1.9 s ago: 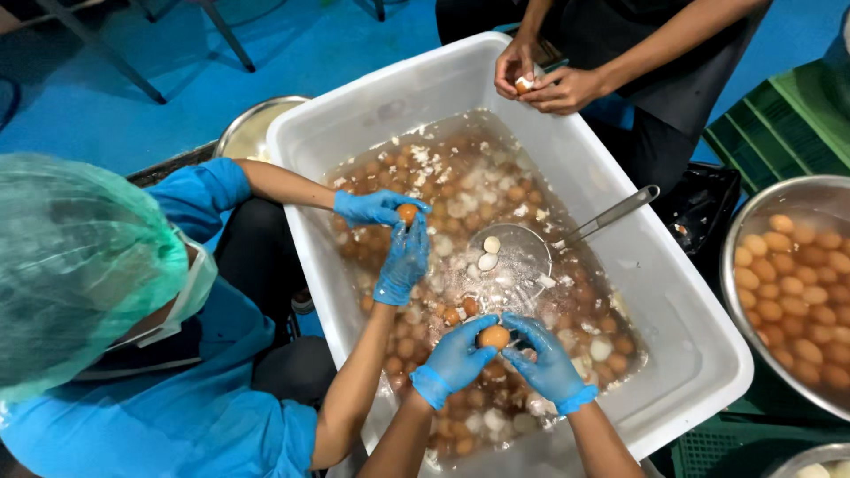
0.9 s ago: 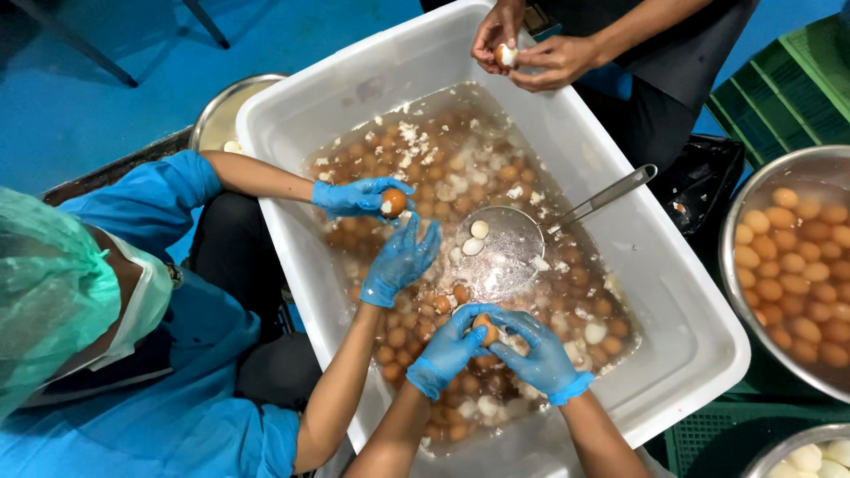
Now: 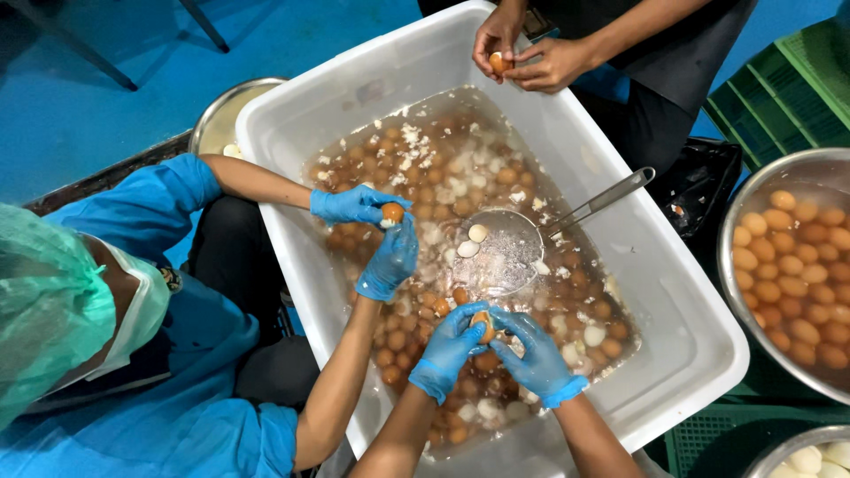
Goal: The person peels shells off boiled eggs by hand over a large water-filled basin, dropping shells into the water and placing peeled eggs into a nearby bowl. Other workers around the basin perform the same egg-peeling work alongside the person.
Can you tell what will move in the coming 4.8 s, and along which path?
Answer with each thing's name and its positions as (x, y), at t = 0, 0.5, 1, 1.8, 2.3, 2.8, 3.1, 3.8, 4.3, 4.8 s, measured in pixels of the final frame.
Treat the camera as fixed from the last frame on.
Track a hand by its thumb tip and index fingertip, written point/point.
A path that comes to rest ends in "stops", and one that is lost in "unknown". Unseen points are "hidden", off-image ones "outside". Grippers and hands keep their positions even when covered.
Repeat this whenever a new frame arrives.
boiled egg: (482, 327) (484, 324) (483, 327) (492, 321) (505, 330) (528, 330) (531, 331) (547, 343) hidden hidden
left hand: (483, 324)/(486, 306) (485, 319)/(486, 299) (480, 316)/(483, 302) (480, 311)/(488, 297) (501, 327)/(505, 303) (496, 325)/(496, 304) (503, 327)/(494, 300) (501, 315)/(499, 300) (472, 275)/(472, 255) (494, 310)/(497, 295)
right hand: (494, 346)/(494, 314) (496, 345)/(498, 311) (487, 349)/(492, 310) (511, 340)/(504, 312) (518, 325)/(512, 308) (509, 333)/(514, 299) (518, 338)/(514, 309) (531, 340)/(526, 325) outside (812, 377)/(819, 360)

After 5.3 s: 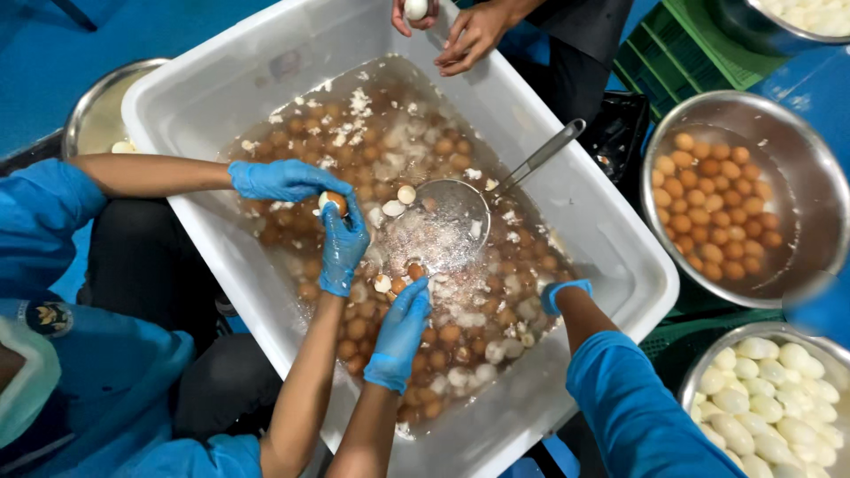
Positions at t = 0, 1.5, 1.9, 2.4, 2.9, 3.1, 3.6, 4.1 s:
boiled egg: hidden hidden hidden (493, 354) (568, 402) (567, 403) (524, 297) (454, 274)
left hand: (426, 294)/(428, 277) (434, 279)/(432, 262) (437, 276)/(436, 258) (444, 269)/(443, 252) (455, 274)/(454, 256) (456, 271)/(455, 254) (483, 286)/(492, 276) (459, 277)/(458, 245)
right hand: (539, 299)/(535, 288) (411, 371)/(409, 362) (437, 369)/(433, 363) (493, 353)/(473, 352) (554, 410)/(553, 389) (556, 407)/(558, 387) (521, 306)/(519, 284) (466, 290)/(463, 257)

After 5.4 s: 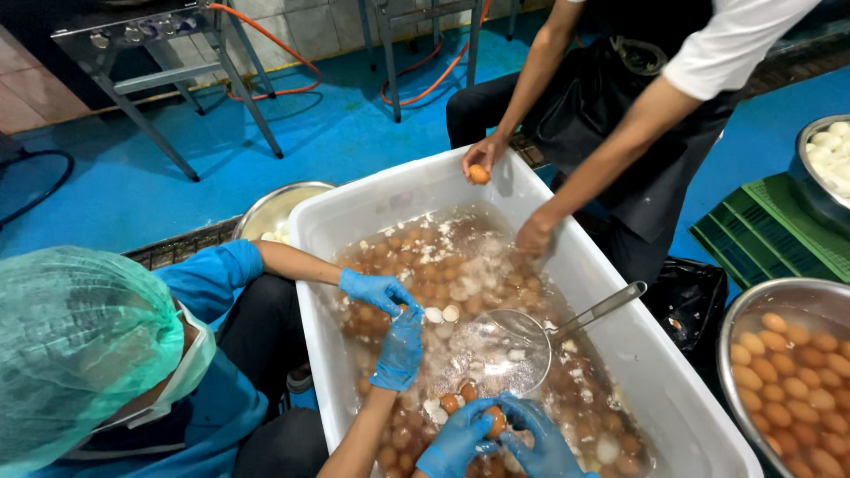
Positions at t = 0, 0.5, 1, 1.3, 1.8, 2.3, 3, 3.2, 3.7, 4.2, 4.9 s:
boiled egg: (493, 421) (492, 429) (497, 445) (494, 433) (495, 437) (501, 447) (496, 436) (498, 435) (501, 443) (497, 432) (495, 427)
left hand: (499, 420)/(505, 397) (498, 426)/(504, 405) (500, 443)/(508, 423) (493, 432)/(499, 412) (492, 433)/(501, 416) (495, 434)/(510, 429) (488, 435)/(500, 413) (487, 435)/(500, 413) (491, 437)/(503, 418) (486, 429)/(499, 412) (486, 422)/(495, 407)
right hand: (498, 436)/(498, 396) (501, 448)/(498, 405) (504, 463)/(499, 425) (506, 454)/(503, 413) (506, 458)/(503, 413) (503, 469)/(498, 423) (509, 460)/(506, 420) (508, 462)/(506, 421) (505, 463)/(502, 434) (508, 457)/(509, 416) (505, 452)/(508, 418)

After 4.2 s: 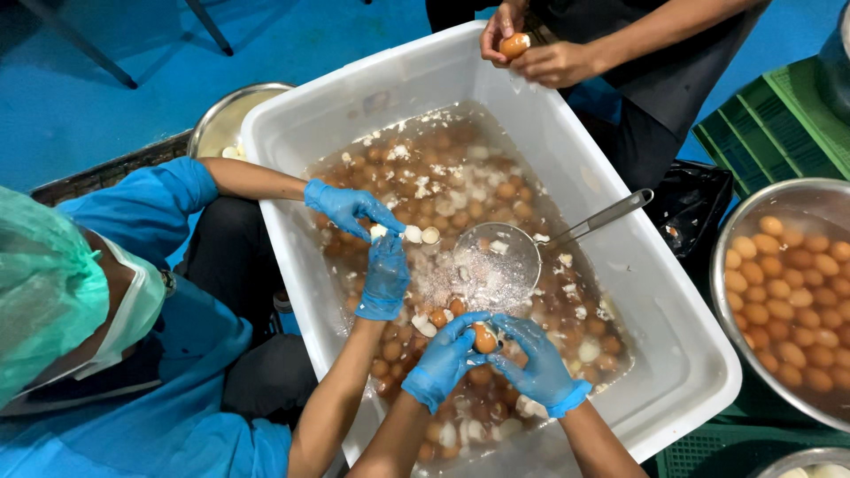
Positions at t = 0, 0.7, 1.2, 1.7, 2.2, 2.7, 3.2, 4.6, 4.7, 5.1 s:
boiled egg: (483, 337) (481, 333) (484, 331) (484, 330) (485, 335) (482, 332) (488, 335) (499, 333) stops
left hand: (473, 334)/(486, 318) (473, 328)/(482, 313) (472, 327)/(481, 314) (470, 324)/(478, 315) (473, 326)/(481, 317) (470, 325)/(479, 314) (479, 337)/(493, 314) (486, 341)/(492, 313) stops
right hand: (494, 359)/(496, 323) (491, 355)/(495, 324) (492, 352)/(491, 325) (494, 349)/(495, 322) (497, 352)/(492, 328) (495, 351)/(490, 329) (501, 341)/(500, 318) (512, 326)/(504, 312) (510, 328)/(502, 314) (496, 355)/(495, 320)

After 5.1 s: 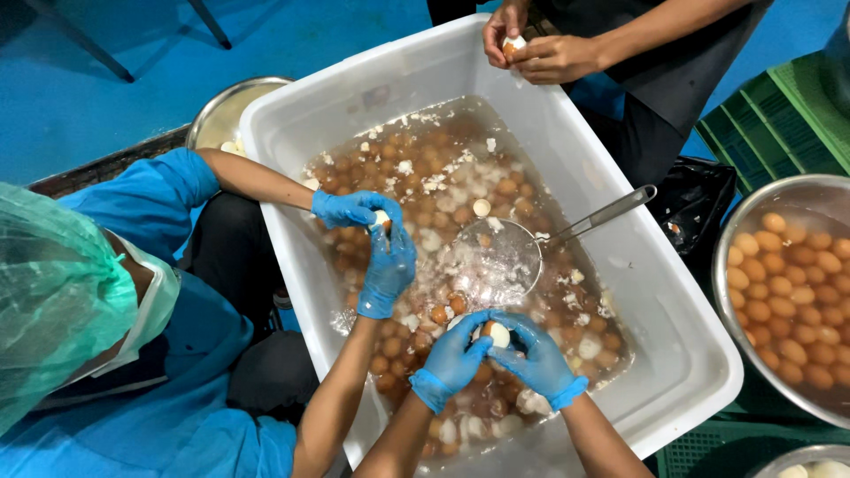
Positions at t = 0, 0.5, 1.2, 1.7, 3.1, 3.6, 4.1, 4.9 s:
boiled egg: (495, 335) (502, 337) (518, 325) (508, 332) (489, 338) (497, 336) (504, 335) (528, 322)
left hand: (488, 341)/(489, 314) (491, 339)/(496, 319) (481, 335)/(482, 310) (466, 327)/(470, 307) (483, 318)/(490, 312) unknown
right hand: (495, 353)/(495, 317) (500, 349)/(498, 320) (515, 330)/(512, 293) (501, 345)/(506, 298) (492, 333)/(492, 321) (517, 326)/(505, 304) (491, 342)/(486, 314) (509, 316)/(521, 300)

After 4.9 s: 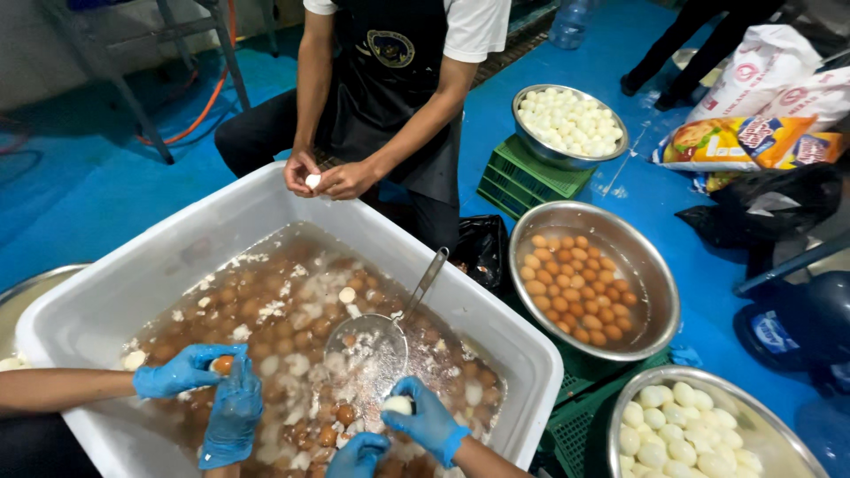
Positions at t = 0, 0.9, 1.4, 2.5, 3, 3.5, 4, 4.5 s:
boiled egg: hidden hidden hidden hidden (396, 470) (383, 427) (369, 430) (365, 438)
left hand: (389, 438)/(398, 425) (366, 436)/(368, 435) (357, 444)/(359, 443) (345, 446)/(349, 443) (358, 434)/(361, 433) (383, 448)/(373, 408) (371, 447)/(365, 414) (364, 446)/(363, 417)
right hand: (378, 410)/(384, 390) (686, 451)/(696, 435) (471, 413)/(463, 396) outside outside/(388, 459) (390, 434)/(382, 412) (379, 450)/(376, 416) (380, 457)/(377, 424)

